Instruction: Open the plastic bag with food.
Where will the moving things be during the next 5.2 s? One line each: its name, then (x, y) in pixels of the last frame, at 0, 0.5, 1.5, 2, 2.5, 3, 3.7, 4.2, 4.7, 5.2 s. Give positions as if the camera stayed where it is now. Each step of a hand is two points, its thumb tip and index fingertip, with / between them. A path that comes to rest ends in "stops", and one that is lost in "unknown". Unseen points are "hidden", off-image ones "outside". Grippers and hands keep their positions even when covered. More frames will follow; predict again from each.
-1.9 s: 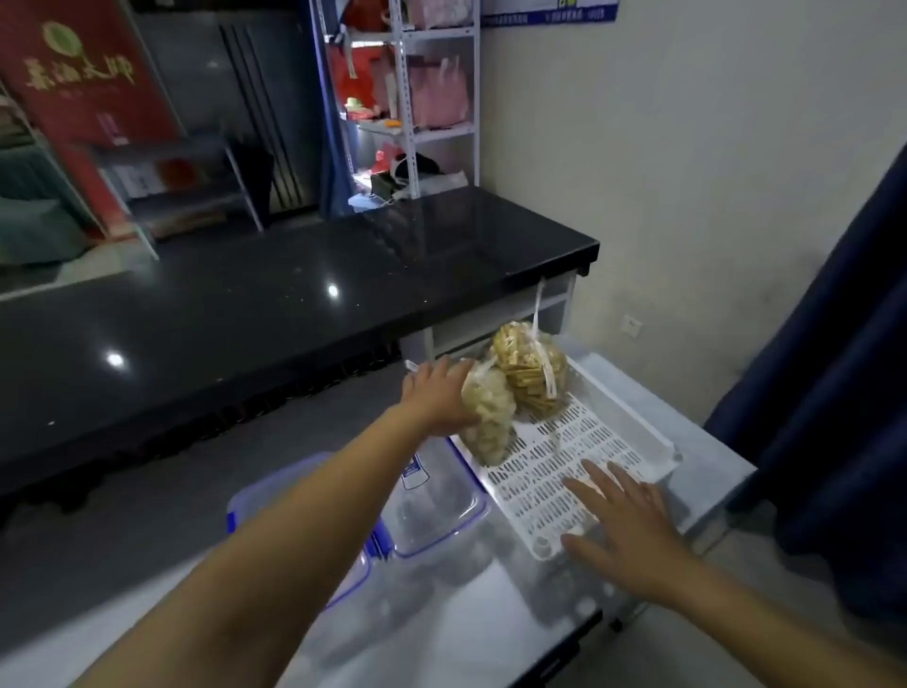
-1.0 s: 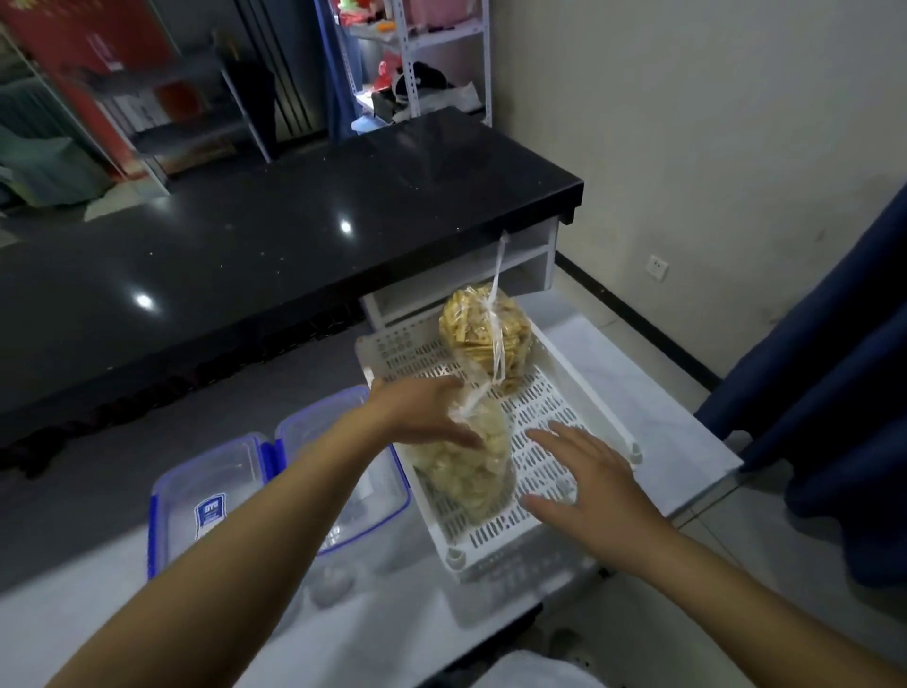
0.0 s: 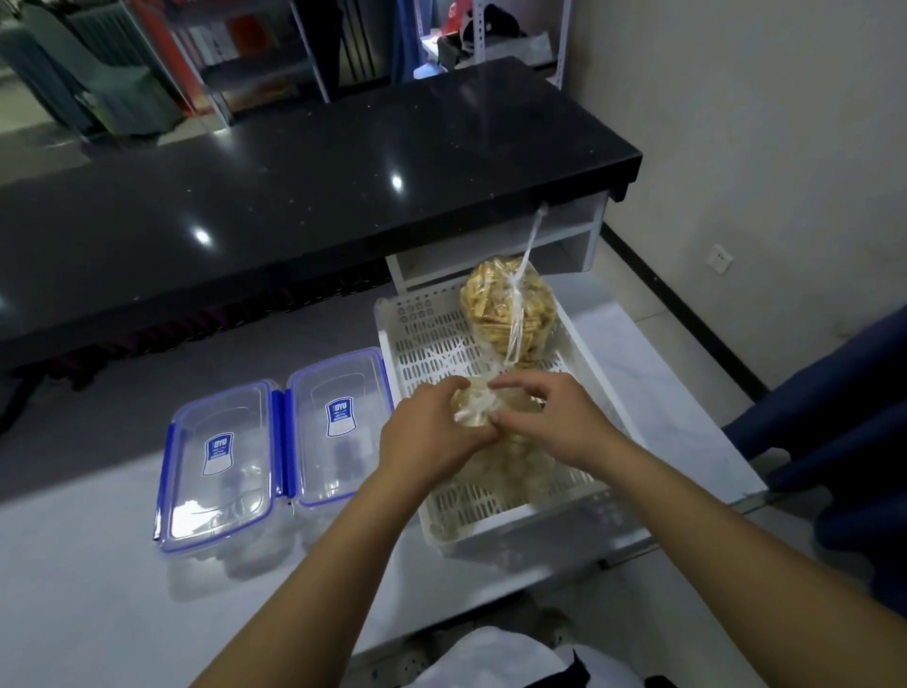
clear plastic bag of pale food cubes: (503, 454) (497, 465) (511, 462) (500, 440) (503, 446) (507, 439) (509, 428) (536, 428) (548, 430) (551, 420)
left hand: (500, 424)/(471, 377) (486, 464)/(482, 424) (489, 419)/(493, 419) (449, 422)/(425, 376) (474, 381)/(488, 341) (393, 370)/(401, 337) (376, 329)/(412, 271) (401, 366)/(449, 310) (415, 382)/(460, 335) (425, 291)/(451, 276)
right hand: (490, 414)/(486, 384) (518, 452)/(515, 406) (512, 419)/(520, 420) (535, 410)/(532, 388) (510, 399)/(522, 398) (609, 381)/(607, 388) (618, 281)/(584, 274) (686, 262)/(587, 298) (689, 302)/(593, 336) (677, 259)/(641, 258)

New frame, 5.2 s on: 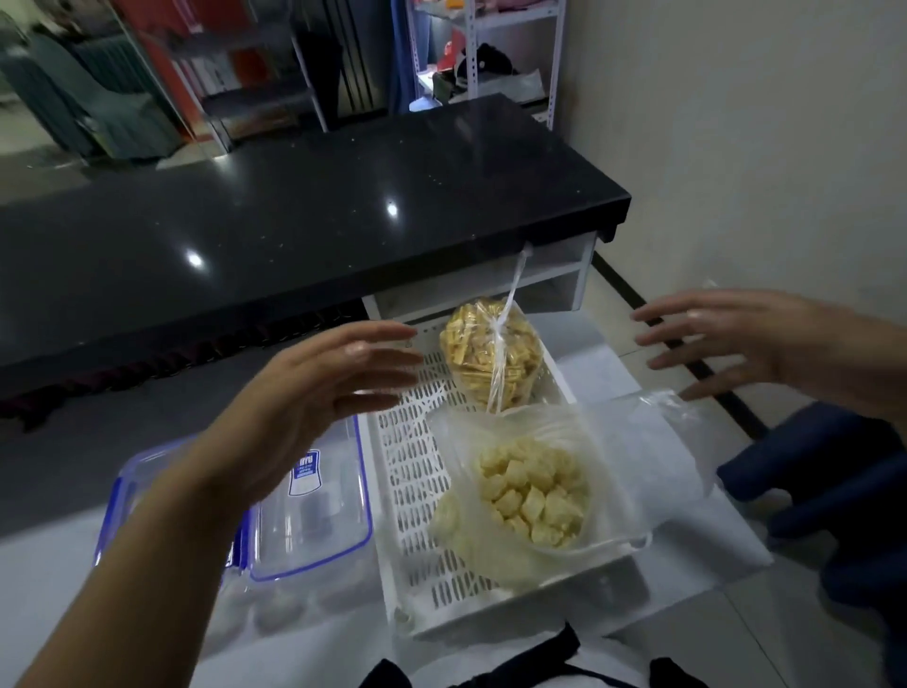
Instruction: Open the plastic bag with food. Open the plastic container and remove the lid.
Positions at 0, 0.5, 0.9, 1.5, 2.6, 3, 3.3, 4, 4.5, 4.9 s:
clear plastic bag of yellow food strips: (490, 352) (497, 368) (490, 373) (466, 396) (455, 389) (457, 379) (463, 362) stops
clear plastic container with blue clips: (149, 504) (149, 504) (149, 504) (149, 504) (149, 504) (149, 504) (149, 504) (149, 504) (138, 549) (88, 574)
clear lid with blue rim: (149, 485) (149, 485) (149, 485) (149, 485) (149, 485) (149, 485) (149, 485) (149, 485) (129, 531) (76, 555)
clear plastic container with blue clips: (309, 496) (309, 496) (309, 496) (309, 496) (309, 496) (309, 496) (309, 496) (309, 496) (307, 489) (331, 480)
clear lid with blue rim: (306, 478) (306, 478) (306, 478) (306, 478) (306, 478) (306, 478) (306, 478) (306, 478) (302, 474) (321, 465)
left hand: (385, 355)/(419, 332) (492, 333)/(503, 304) (482, 338)/(483, 331) (425, 377)/(423, 369) (360, 314)/(380, 321) (319, 219)/(382, 246) (367, 223)/(401, 242) (319, 410)/(283, 338) (237, 582)/(195, 512) (171, 615)/(145, 544)
right hand: (670, 315)/(631, 309) (497, 345)/(492, 321) (490, 337)/(490, 345) (482, 345)/(474, 342) (542, 256)/(529, 272) (580, 155)/(514, 180) (569, 148)/(513, 190) (362, 330)/(339, 255) (244, 601)/(247, 519) (233, 636)/(225, 548)

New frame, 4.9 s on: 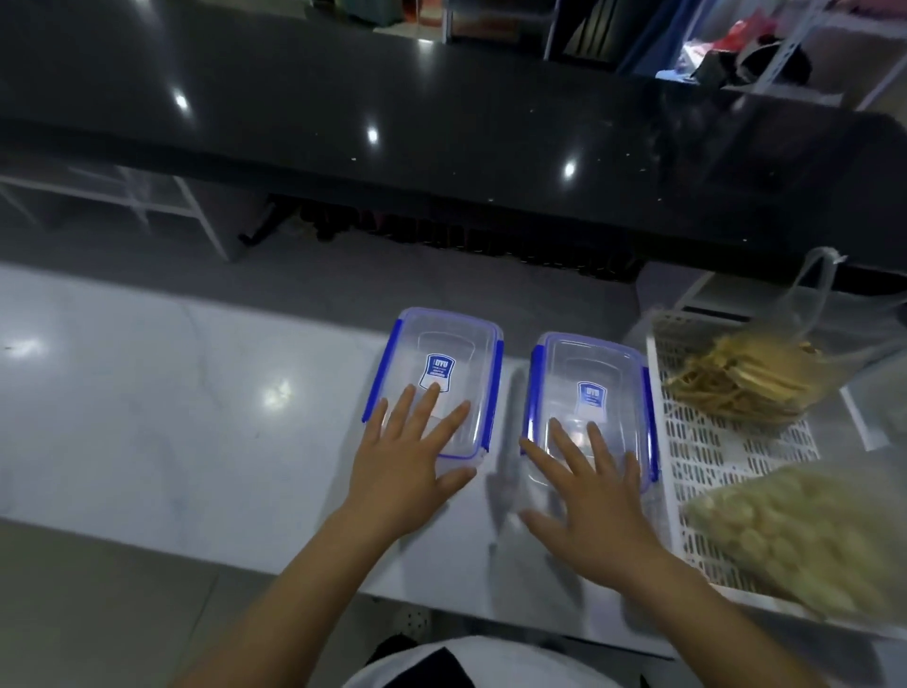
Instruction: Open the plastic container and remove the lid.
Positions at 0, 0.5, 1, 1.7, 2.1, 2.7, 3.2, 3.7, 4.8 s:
clear plastic container with blue clips: (435, 394) (358, 401) (367, 421) (377, 462) (377, 462) (377, 462) (377, 462) (377, 462) (374, 452)
clear lid with blue rim: (438, 376) (360, 384) (367, 399) (367, 451) (369, 451) (229, 409) (47, 376) (52, 384) (56, 383)
left hand: (476, 460)/(461, 392) (389, 473)/(381, 397) (311, 409)/(313, 380) (267, 458)/(264, 418) (355, 563)/(317, 438) (231, 530)/(166, 407) (0, 472)/outside (8, 464)/(17, 363) (435, 515)/(407, 424)
right hand: (520, 505)/(526, 431) (508, 493)/(515, 431) (425, 417)/(434, 399) (425, 469)/(450, 438) (371, 563)/(409, 438) (244, 518)/(278, 386) outside/(71, 368) (3, 463)/(65, 383) (515, 432)/(555, 398)

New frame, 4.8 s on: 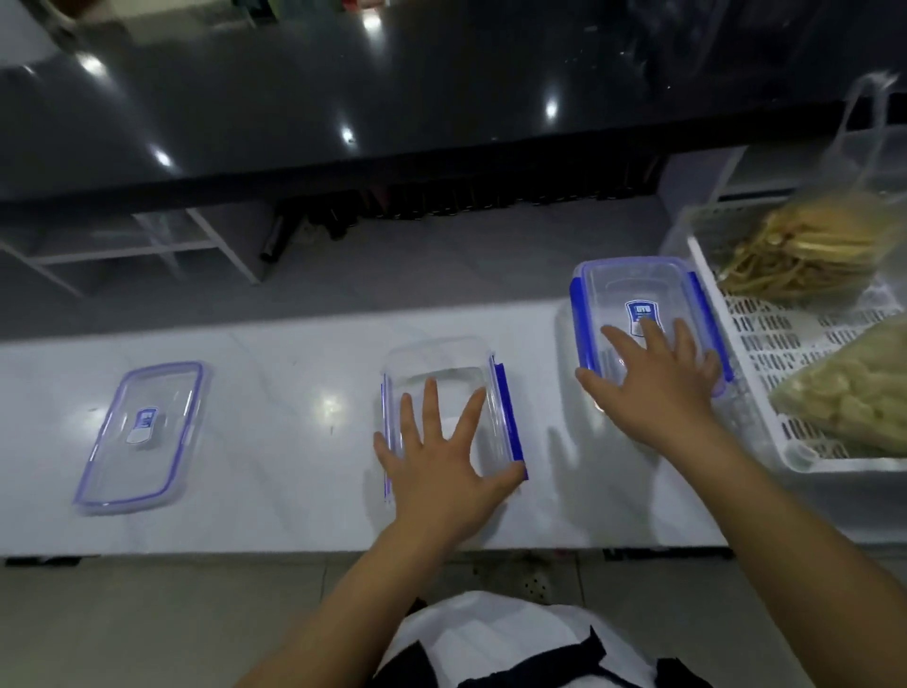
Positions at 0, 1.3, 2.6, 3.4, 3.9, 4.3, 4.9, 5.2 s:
clear plastic container with blue clips: (446, 418) (327, 370) (327, 370) (327, 370) (327, 370) (327, 370) (327, 370) (333, 358)
clear plastic container with blue clips: (645, 338) (534, 425) (520, 428) (520, 428) (520, 428) (520, 428) (520, 428) (535, 408)
clear lid with blue rim: (645, 321) (532, 409) (510, 394) (79, 417) (131, 427) stops
left hand: (523, 459)/(472, 382) (473, 434)/(466, 399) (506, 508)/(451, 394) (57, 512)/(27, 415) (102, 511)/(88, 428) (96, 493)/(55, 409) (311, 420)/(283, 345) (371, 399)/(315, 333)
right hand: (580, 364)/(609, 323) (594, 412)/(600, 381) (524, 516)/(560, 384) (72, 504)/(97, 404) (105, 505)/(150, 418) (115, 491)/(149, 422) (407, 493)/(498, 418) (466, 465)/(552, 397)

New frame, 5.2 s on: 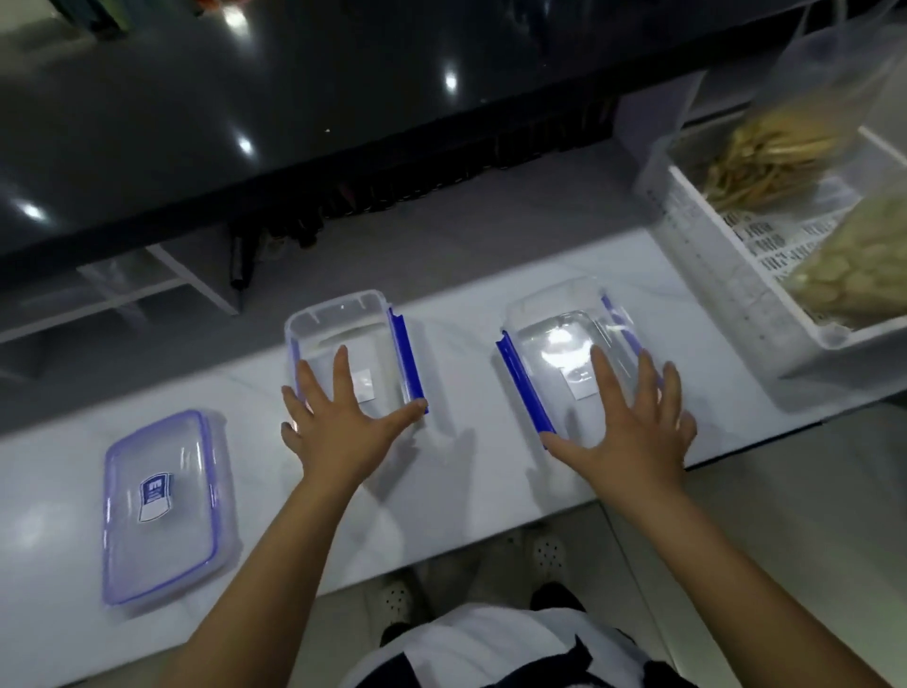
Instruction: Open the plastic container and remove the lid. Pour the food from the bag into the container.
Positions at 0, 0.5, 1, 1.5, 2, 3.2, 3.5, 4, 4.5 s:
clear plastic bag of pale food cubes: (855, 262) (855, 262) (855, 262) (855, 262) (855, 262) outside outside (880, 270) outside
clear plastic container with blue clips: (354, 369) (401, 369) (400, 379) stops
clear plastic container with blue clips: (574, 362) (580, 307) (589, 323) stops
left hand: (422, 396)/(336, 346) (474, 387)/(390, 346) (512, 399)/(440, 325) (770, 479)/(761, 369) outside outside outside unknown
right hand: (539, 433)/(607, 343) (551, 366)/(608, 289) (602, 401)/(653, 320) outside outside outside outside outside outside

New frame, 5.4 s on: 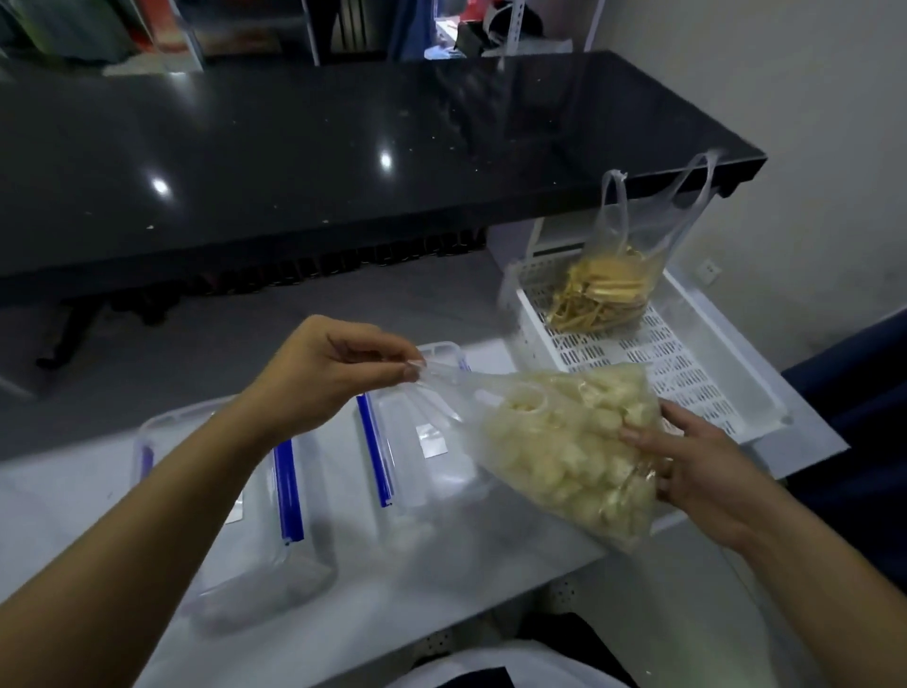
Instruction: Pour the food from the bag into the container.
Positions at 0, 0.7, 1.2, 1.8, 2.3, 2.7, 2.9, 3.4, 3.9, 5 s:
clear plastic bag of pale food cubes: (564, 443) (531, 399) (531, 398) (530, 385) (537, 381) (522, 381) (530, 382) (514, 386) (495, 390) (510, 376)
left hand: (411, 369)/(428, 356) (378, 372)/(389, 359) (386, 386)/(395, 369) (390, 373)/(395, 354) (396, 384)/(397, 366) (396, 392)/(400, 375) (393, 395)/(397, 378) (388, 408)/(393, 393) (381, 416)/(388, 401) (386, 416)/(394, 400)
right hand: (619, 441)/(612, 402) (579, 383)/(571, 341) (580, 375)/(568, 339) (595, 360)/(580, 326) (585, 349)/(574, 317) (583, 342)/(573, 311) (581, 332)/(572, 311) (556, 329)/(544, 305) (562, 323)/(546, 300) (573, 312)/(563, 287)

